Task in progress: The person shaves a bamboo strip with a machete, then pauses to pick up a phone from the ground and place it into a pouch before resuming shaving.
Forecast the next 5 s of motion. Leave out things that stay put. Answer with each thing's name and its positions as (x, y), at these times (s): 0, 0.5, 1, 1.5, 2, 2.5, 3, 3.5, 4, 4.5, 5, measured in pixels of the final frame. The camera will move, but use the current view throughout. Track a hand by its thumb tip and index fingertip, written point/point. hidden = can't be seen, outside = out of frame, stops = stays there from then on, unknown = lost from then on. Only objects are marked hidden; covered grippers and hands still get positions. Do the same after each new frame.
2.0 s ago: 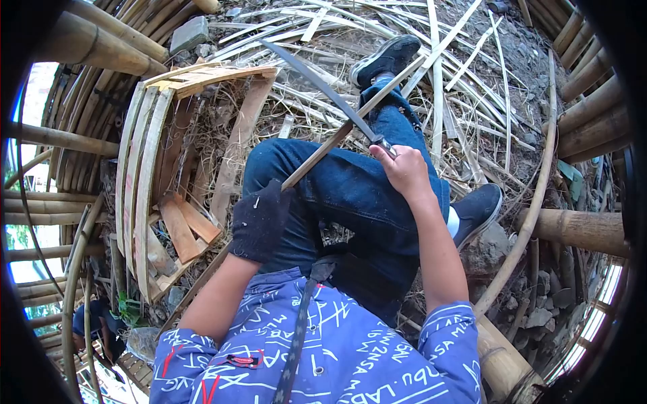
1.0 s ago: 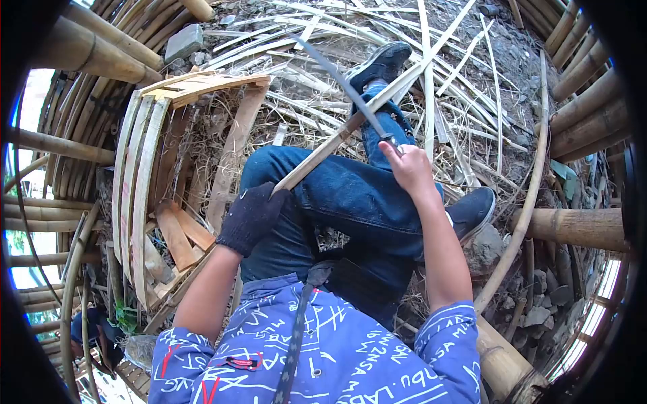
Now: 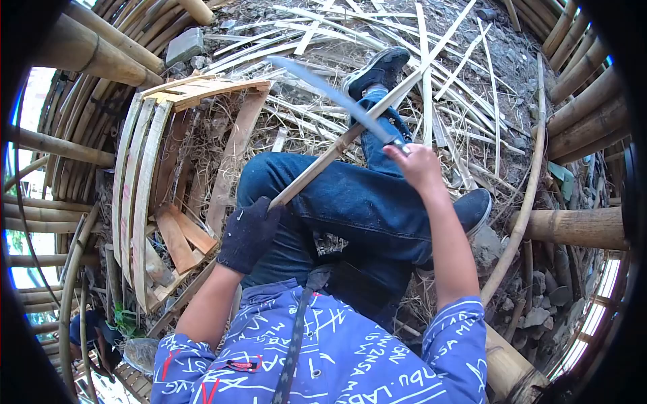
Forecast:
machete: (346, 103) (324, 135) (315, 137) (429, 104) (405, 99) (420, 101) (327, 121) (335, 116) (335, 124) (333, 133) (366, 102)
long bamboo strip: (293, 189) (291, 205) (287, 214) (289, 209) (294, 200) (293, 199) (284, 198) stops
left hand: (279, 205)/(268, 210) (267, 228)/(259, 235) (268, 234)/(259, 241) (268, 232)/(263, 240) (272, 228)/(255, 240) (276, 230)/(256, 235) (264, 223)/(263, 219) (265, 220)/(266, 217) (269, 224)/(272, 217) (269, 222)/(265, 225) (271, 216)/(264, 223)
right hand: (385, 145)/(407, 160) (375, 174)/(397, 184) (370, 178)/(398, 179) (434, 149)/(442, 172) (403, 171)/(410, 170) (407, 169)/(412, 171) (368, 178)/(384, 175) (373, 158)/(398, 159) (376, 165)/(404, 168) (378, 171)/(406, 172) (390, 150)/(414, 160)

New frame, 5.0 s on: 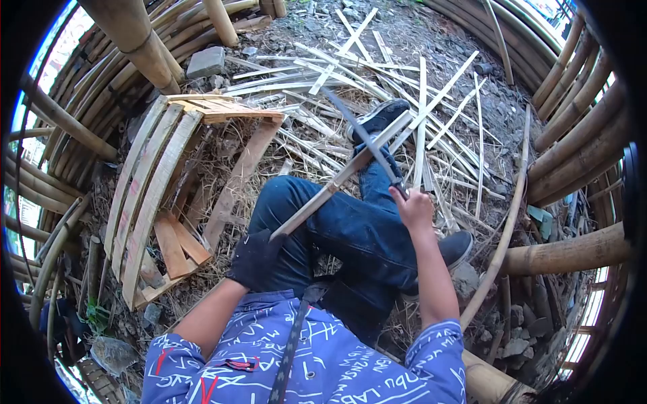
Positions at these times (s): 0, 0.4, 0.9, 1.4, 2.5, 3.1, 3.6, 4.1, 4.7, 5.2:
machete: (371, 145) (362, 150) (376, 146) (380, 144) (398, 140) (393, 143) (396, 137) (388, 153) (415, 163) (421, 183)
long bamboo strip: (293, 222) (295, 219) (301, 216) (300, 215) (302, 217) (297, 223) (301, 223) (300, 204) (274, 226) (211, 225)
left hand: (281, 232)/(271, 238) (283, 231)/(273, 237) (284, 235)/(272, 242) (283, 234)/(270, 240) (288, 233)/(275, 238) (285, 238)/(270, 240) (285, 240)/(271, 244) (283, 236)/(273, 242) (266, 253)/(263, 248) (219, 227)/(203, 229)
right hand: (387, 187)/(406, 198) (377, 190)/(396, 200) (394, 180)/(413, 193) (401, 182)/(417, 193) (413, 176)/(426, 190) (415, 180)/(435, 192) (409, 182)/(424, 194) (417, 191)/(433, 203) (410, 201)/(418, 213) (422, 198)/(423, 210)

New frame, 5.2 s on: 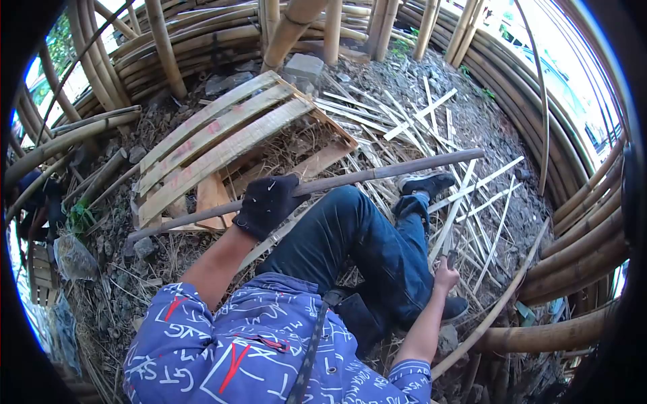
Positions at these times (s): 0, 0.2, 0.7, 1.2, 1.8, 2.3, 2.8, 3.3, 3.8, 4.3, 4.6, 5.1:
machete: (447, 240) (450, 241) (452, 243) (443, 242) (438, 243) (429, 241) (421, 228) (433, 236) (450, 232) (456, 227) stops
long bamboo strip: (303, 189) (297, 169) (170, 112) (164, 60) (350, 37) (342, 43) (432, 96) (385, 191) (362, 230) (342, 217) (330, 225) (330, 231)
left hand: (310, 194)/(294, 188) (305, 180)/(283, 173) (214, 126)/(207, 125) (197, 124)/(193, 104) (353, 125)/(379, 123) (338, 140)/(343, 133) (359, 173)/(371, 184) (348, 226)/(364, 224) (348, 237)/(351, 220) (320, 228)/(319, 223) (319, 236)/(308, 232) (319, 235)/(310, 229)
right hand: (443, 253)/(440, 263) (446, 253)/(444, 263) (443, 253)/(443, 263) (436, 254)/(438, 263) (431, 255)/(437, 265) (426, 257)/(436, 265) (423, 259)/(433, 267) (430, 257)/(435, 265) (440, 254)/(439, 267) stops

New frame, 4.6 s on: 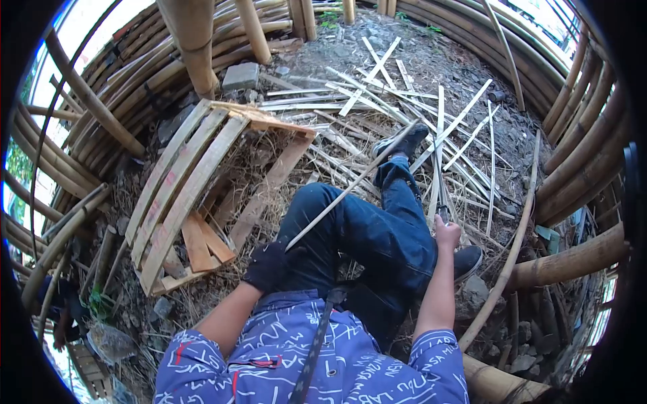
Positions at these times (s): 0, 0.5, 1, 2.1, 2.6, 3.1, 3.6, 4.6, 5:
machete: (440, 180) (441, 178) (452, 178) (371, 189) (372, 183) (396, 179) (375, 179) (347, 201) (353, 197)
long bamboo strip: (306, 230) (308, 236) (312, 219) (314, 212) (290, 235) (314, 217) stops
left hand: (298, 246)/(289, 244) (298, 245)/(289, 241) (306, 227)/(300, 228) (310, 219)/(300, 222) (276, 256)/(274, 257) (298, 231)/(292, 232) stops
right hand: (436, 213)/(440, 226) (437, 212)/(440, 225) (444, 210)/(443, 227) (373, 231)/(370, 236) (378, 227)/(379, 229) (400, 217)/(403, 216) (396, 220)/(398, 221) (370, 245)/(376, 240) (368, 246)/(375, 239)

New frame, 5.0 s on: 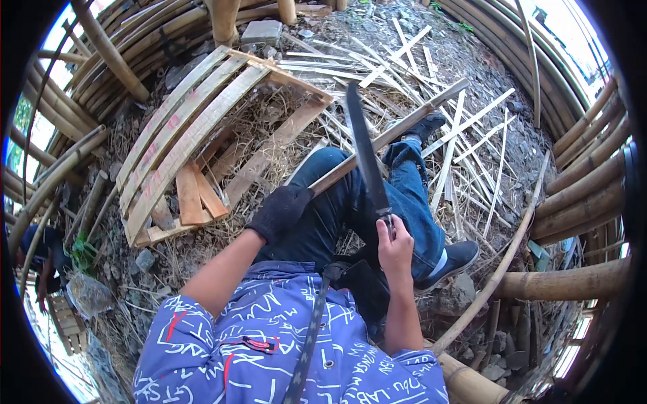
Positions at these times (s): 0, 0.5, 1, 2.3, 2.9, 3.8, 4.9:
machete: (370, 167) (342, 176) (349, 178) (357, 181) (373, 182) (405, 161) (433, 176)
long bamboo strip: (321, 184) (297, 196) (286, 202) (277, 198) (302, 200) (343, 145) (217, 156)
left hand: (309, 192)/(303, 195) (287, 211)/(276, 203) (271, 217)/(264, 214) (202, 254)/(182, 243) (273, 231)/(263, 224) (300, 193)/(288, 188) (192, 193)/(183, 183)
right hand: (377, 220)/(385, 215) (351, 233)/(358, 230) (352, 234)/(355, 232) (356, 233)/(353, 236) (366, 236)/(363, 234) (396, 241)/(407, 225) (399, 267)/(399, 255)

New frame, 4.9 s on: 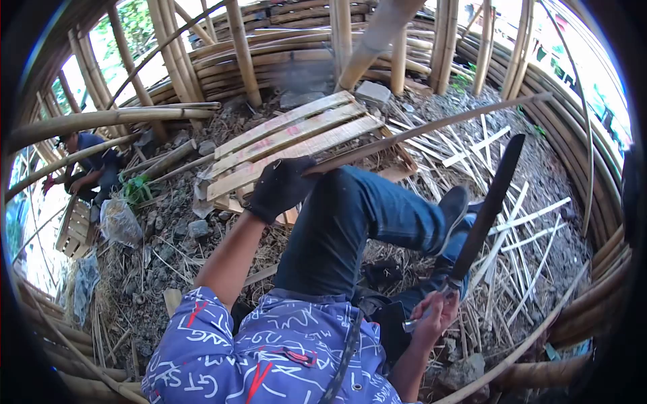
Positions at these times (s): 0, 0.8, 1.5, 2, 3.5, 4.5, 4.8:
machete: (483, 222) (458, 234) (454, 179) (383, 167) (372, 165) (389, 167) (396, 162)
long bamboo strip: (349, 158) (360, 160) (353, 173) (359, 170) (368, 173) (371, 168) (371, 168)
left hand: (319, 172)/(314, 164) (309, 175)/(297, 181) (328, 187)/(308, 174) (329, 188)/(303, 180) (332, 187)/(306, 178) (326, 188)/(304, 177) (326, 191)/(302, 179)
right hand: (442, 290)/(444, 283) (433, 277)/(437, 274) (428, 233)/(441, 227) (393, 223)/(404, 211) (385, 215)/(391, 216) (388, 212)/(388, 220) (390, 210)/(391, 218)

